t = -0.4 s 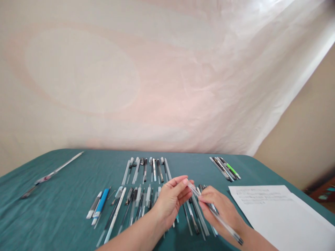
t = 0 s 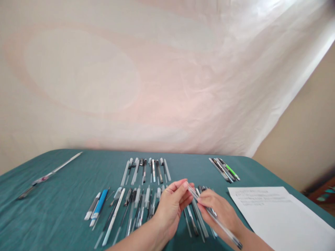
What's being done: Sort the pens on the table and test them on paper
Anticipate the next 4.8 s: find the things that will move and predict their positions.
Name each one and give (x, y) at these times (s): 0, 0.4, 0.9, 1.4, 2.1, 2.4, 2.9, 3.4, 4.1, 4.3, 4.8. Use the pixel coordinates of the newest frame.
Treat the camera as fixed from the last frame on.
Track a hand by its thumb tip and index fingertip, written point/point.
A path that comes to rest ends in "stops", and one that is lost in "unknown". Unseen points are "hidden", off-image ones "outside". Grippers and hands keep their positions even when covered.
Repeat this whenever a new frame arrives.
clear pen with dark end: (215, 217) (214, 220) (214, 215) (207, 183) (240, 169) (236, 168) stops
left hand: (187, 184)/(186, 182) (188, 185)/(188, 183) (187, 184)/(186, 181) (179, 175)/(177, 174) (194, 201)/(202, 201) (194, 200)/(202, 202) (192, 201)/(200, 202) stops
right hand: (203, 206)/(198, 204) (203, 209)/(198, 207) (201, 204)/(197, 203) (215, 186)/(212, 188) (246, 175)/(246, 178) (242, 175)/(241, 177) (242, 171)/(241, 173) (218, 201)/(214, 183) (224, 202)/(215, 184) (224, 200)/(217, 184) (224, 200)/(219, 188)

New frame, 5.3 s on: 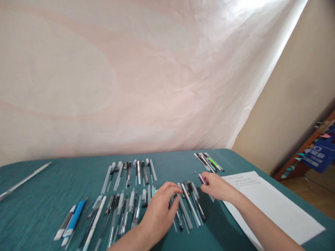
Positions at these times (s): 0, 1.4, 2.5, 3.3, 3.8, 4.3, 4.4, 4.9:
clear retractable pen: (206, 187) (164, 180) (175, 190) (183, 195) (182, 197) (186, 198) stops
left hand: (178, 197)/(185, 195) (162, 169)/(164, 168) (179, 188)/(181, 184) (184, 199)/(185, 191) (185, 202)/(185, 195) (186, 205)/(188, 198) stops
right hand: (205, 187)/(205, 186) (183, 214)/(180, 215) (195, 183)/(191, 182) (197, 188)/(195, 187) (198, 180)/(197, 178) (197, 176)/(194, 174) (197, 176)/(194, 174) (195, 182)/(191, 173)

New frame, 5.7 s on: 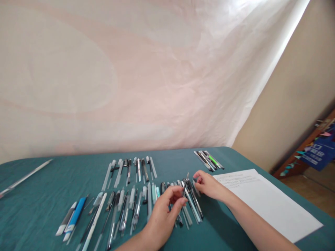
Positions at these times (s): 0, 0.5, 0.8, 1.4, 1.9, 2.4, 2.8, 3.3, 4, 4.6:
frosted pen grip section: (196, 186) (199, 169) (196, 169) (192, 179) (188, 184) (186, 183) (187, 188) (187, 184) stops
right hand: (196, 185)/(194, 179) (199, 168)/(198, 167) (201, 167)/(199, 166) (194, 178)/(190, 172) (189, 182)/(187, 180) (190, 180)/(185, 175) (192, 178)/(189, 181) (193, 177)/(187, 175) (192, 177)/(189, 179) (191, 178)/(183, 175)

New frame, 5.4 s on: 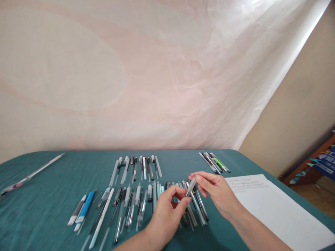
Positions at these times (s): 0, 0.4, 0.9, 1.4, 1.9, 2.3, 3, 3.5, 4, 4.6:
clear retractable pen: (187, 195) (187, 195) (184, 190) (175, 187) (180, 186) (191, 201) (231, 182) (217, 182) (214, 181) (258, 183)
frosted pen grip section: (192, 185) (192, 185) (189, 178) (168, 169) (173, 169) (188, 175) hidden hidden (211, 171) (241, 184)
white paper with writing: (275, 213) (275, 213) (275, 213) (275, 213) (275, 213) (275, 213) (272, 214) (256, 215) (257, 218) (255, 217)
left hand: (189, 198)/(188, 199) (189, 197)/(188, 199) (186, 190)/(186, 190) (173, 178)/(176, 180) (179, 180)/(183, 183) (191, 191)/(192, 198) (196, 214)/(197, 220) (197, 218)/(198, 220) (197, 220)/(199, 219) (198, 222)/(205, 209)
right hand: (197, 177)/(190, 177) (196, 178)/(188, 178) (194, 182)/(190, 171) (185, 214)/(175, 198) (190, 215)/(178, 197) (199, 194)/(184, 184) (224, 182)/(218, 178) (211, 180)/(207, 179) (210, 179)/(206, 172) (245, 180)/(240, 181)

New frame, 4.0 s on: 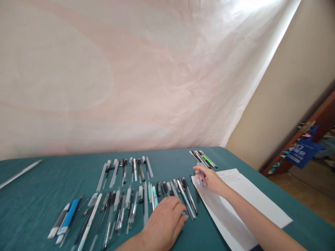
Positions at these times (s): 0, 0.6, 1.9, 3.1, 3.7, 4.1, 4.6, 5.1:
clear retractable pen: (202, 178) (239, 176) (240, 181) (241, 181) (240, 181) (240, 181) (240, 181) (243, 180)
frosted pen grip section: (199, 168) (226, 178) (227, 184) stops
left hand: (186, 216)/(188, 215) (187, 217)/(194, 205) (187, 217)/(194, 210) (186, 218)/(193, 211) (187, 218)/(194, 211) (187, 217)/(194, 208) stops
right hand: (198, 176)/(194, 170) (229, 174)/(225, 176) (227, 181)/(229, 186) (229, 181)/(229, 186) (228, 181)/(229, 186) (228, 181)/(229, 186) (228, 181)/(229, 186) (229, 179)/(228, 183)

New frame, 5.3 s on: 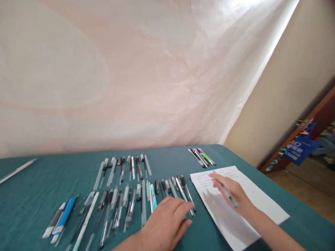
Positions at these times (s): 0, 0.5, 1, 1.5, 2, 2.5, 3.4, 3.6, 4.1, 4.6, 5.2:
clear retractable pen: (226, 190) (183, 195) (180, 188) (210, 152) (205, 154) hidden hidden (202, 158) stops
frosted pen grip section: (217, 178) (181, 177) (178, 170) (207, 147) hidden hidden hidden hidden hidden hidden hidden
pen barrel with black grip: (188, 193) (188, 193) (188, 193) (188, 193) (188, 193) (188, 193) (188, 193) (188, 193) (191, 192) (183, 198) (180, 198)
thin pen refill: hidden hidden hidden hidden hidden hidden hidden hidden hidden (174, 189) (149, 173)
left hand: (188, 223)/(196, 208) (195, 241)/(195, 231) (189, 227)/(192, 217) (189, 228)/(192, 210) (188, 227)/(193, 212) (188, 229)/(193, 215) (166, 192)/(171, 189) (166, 193)/(171, 190) (169, 197)/(174, 194) (176, 201)/(179, 197) (148, 171)/(155, 176)
right hand: (215, 181)/(209, 178) (181, 190)/(178, 188) (185, 190)/(181, 178) (208, 153)/(207, 153) (200, 151)/(204, 150) (192, 157)/(197, 152) (189, 163)/(191, 161) (185, 185)/(185, 179) (191, 192)/(187, 184) (181, 195)/(177, 180) (179, 195)/(173, 185)

